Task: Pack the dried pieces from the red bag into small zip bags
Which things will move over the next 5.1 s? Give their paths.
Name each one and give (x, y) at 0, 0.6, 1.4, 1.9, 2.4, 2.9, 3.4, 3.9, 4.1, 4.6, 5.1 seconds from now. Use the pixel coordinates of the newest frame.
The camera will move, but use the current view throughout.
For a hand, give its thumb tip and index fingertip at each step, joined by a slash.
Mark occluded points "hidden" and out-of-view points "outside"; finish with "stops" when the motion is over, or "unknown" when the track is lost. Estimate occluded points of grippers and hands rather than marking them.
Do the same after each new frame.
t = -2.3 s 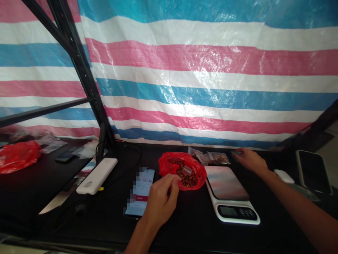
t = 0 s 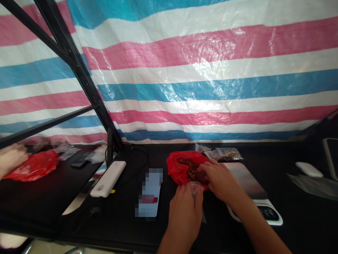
small clear zip bag: (198, 198) (188, 185) (179, 179) (177, 178) (170, 179) (169, 177) (177, 177) (188, 175) (190, 174) (191, 177) (187, 179)
left hand: (199, 188)/(198, 191) (186, 174)/(191, 178) (171, 164)/(182, 167) (170, 162)/(179, 166) (165, 165)/(172, 164) (164, 165)/(172, 163) (181, 175)/(177, 167) (194, 178)/(185, 165) (194, 178)/(187, 164) (194, 179)/(189, 163) (192, 177)/(187, 166)
right hand: (211, 178)/(200, 173) (205, 173)/(197, 169) (198, 174)/(194, 169) (199, 171)/(195, 165) (197, 172)/(191, 165) (198, 175)/(188, 168) (197, 170)/(191, 163) (200, 168)/(193, 159) (201, 169)/(191, 160) (199, 171)/(190, 164) (199, 166)/(192, 155)

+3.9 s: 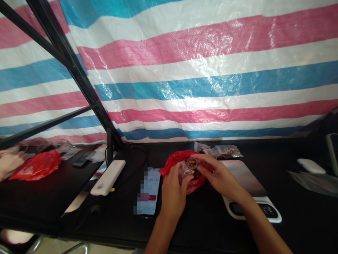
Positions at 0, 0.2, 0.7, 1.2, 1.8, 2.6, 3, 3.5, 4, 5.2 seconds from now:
small clear zip bag: (185, 173) (186, 173) (187, 175) (184, 176) (176, 181) (179, 184) (178, 184) (177, 183) (178, 182) (180, 177)
small clear plastic scoop cup: (191, 164) (192, 166) (189, 167) (191, 162) hidden hidden hidden hidden hidden (186, 169)
left hand: (191, 176)/(182, 163) (191, 175)/(185, 163) (191, 177)/(187, 161) (189, 175)/(185, 164) (181, 173)/(185, 179) (182, 175)/(186, 179) (173, 168)/(182, 170) (170, 167)/(180, 168) (173, 165)/(184, 171) (187, 178)/(180, 166)
right hand: (197, 166)/(190, 157) (198, 166)/(188, 158) (196, 169)/(186, 162) (196, 164)/(189, 153) (195, 165)/(185, 159) (206, 175)/(196, 171) (196, 179)/(188, 173) (195, 178)/(187, 172) (195, 175)/(189, 166) (194, 169)/(182, 162)

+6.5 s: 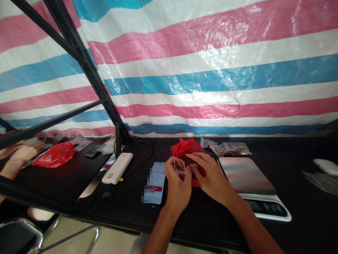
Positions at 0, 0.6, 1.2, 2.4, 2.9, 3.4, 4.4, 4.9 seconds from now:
small clear zip bag: (179, 169) (180, 166) (185, 175) (175, 168) (182, 173) (183, 172) (183, 172) (178, 173)
left hand: (186, 167)/(178, 159) (189, 166)/(175, 154) (191, 177)/(186, 173) (185, 166)/(178, 164) (190, 170)/(185, 166) (189, 171)/(186, 166) (189, 169)/(185, 167) (185, 169)/(181, 167)
right hand: (194, 167)/(185, 157) (189, 162)/(188, 158) (198, 167)/(191, 162) (198, 171)/(189, 165) (197, 165)/(189, 158) (197, 165)/(186, 159) (197, 165)/(187, 157) (197, 166)/(194, 157)

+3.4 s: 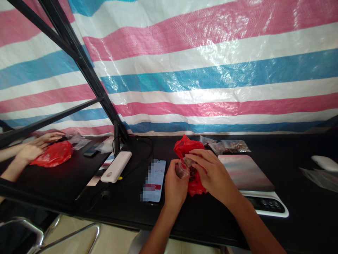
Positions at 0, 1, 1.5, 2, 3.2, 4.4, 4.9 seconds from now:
small clear zip bag: (182, 170) (181, 170) (177, 171) (172, 167) (230, 151) (251, 170) (251, 170)
small clear plastic scoop cup: (188, 162) (189, 160) (194, 161) (194, 157) stops
left hand: (188, 168)/(184, 164) (187, 167)/(183, 165) (183, 167)/(179, 165) (180, 165)/(171, 157) (202, 184)/(195, 158) (196, 174)/(202, 163) (193, 170)/(203, 171)
right hand: (195, 163)/(184, 157) (195, 162)/(186, 155) (196, 163)/(193, 154) (198, 175)/(195, 178) (232, 148)/(232, 141) (282, 164)/(279, 151) (270, 163)/(266, 151)

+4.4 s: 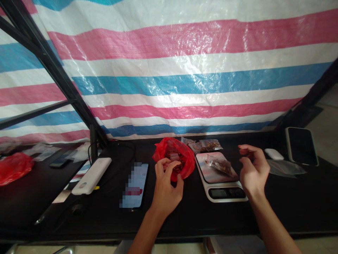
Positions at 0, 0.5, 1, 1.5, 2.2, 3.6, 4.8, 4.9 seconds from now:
small clear zip bag: (220, 166) (220, 166) (217, 159) (187, 162) (190, 159) (215, 166) (171, 164) (172, 164)
left hand: (176, 174)/(180, 163) (172, 170)/(181, 171) (172, 171)/(180, 173) (178, 182)/(187, 184) (173, 181)/(183, 183) (177, 180)/(185, 184) (167, 161)/(168, 155) (167, 162)/(169, 156)
right hand: (242, 158)/(240, 148) (234, 158)/(231, 148) (211, 161)/(210, 154) (187, 164)/(181, 150) (189, 161)/(187, 150) (231, 160)/(227, 154) (177, 167)/(178, 159) (180, 162)/(181, 157)

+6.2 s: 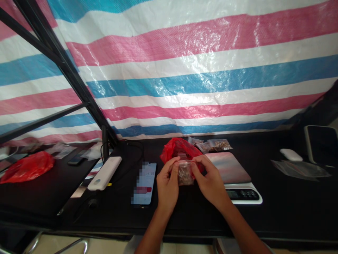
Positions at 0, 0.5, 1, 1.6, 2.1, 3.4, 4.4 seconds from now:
small clear zip bag: (184, 172) (183, 172) (185, 172) (186, 171) (184, 174) hidden (237, 147)
left hand: (178, 162)/(180, 157) (177, 162)/(177, 157) (181, 164)/(179, 157) (185, 166)/(186, 164) (182, 170)/(183, 175) (177, 171)/(187, 171) (197, 179)/(189, 158)
right hand: (192, 161)/(191, 165) (189, 162)/(188, 164) (189, 164)/(189, 166) (187, 165)/(186, 167) (184, 171)/(185, 174) unknown

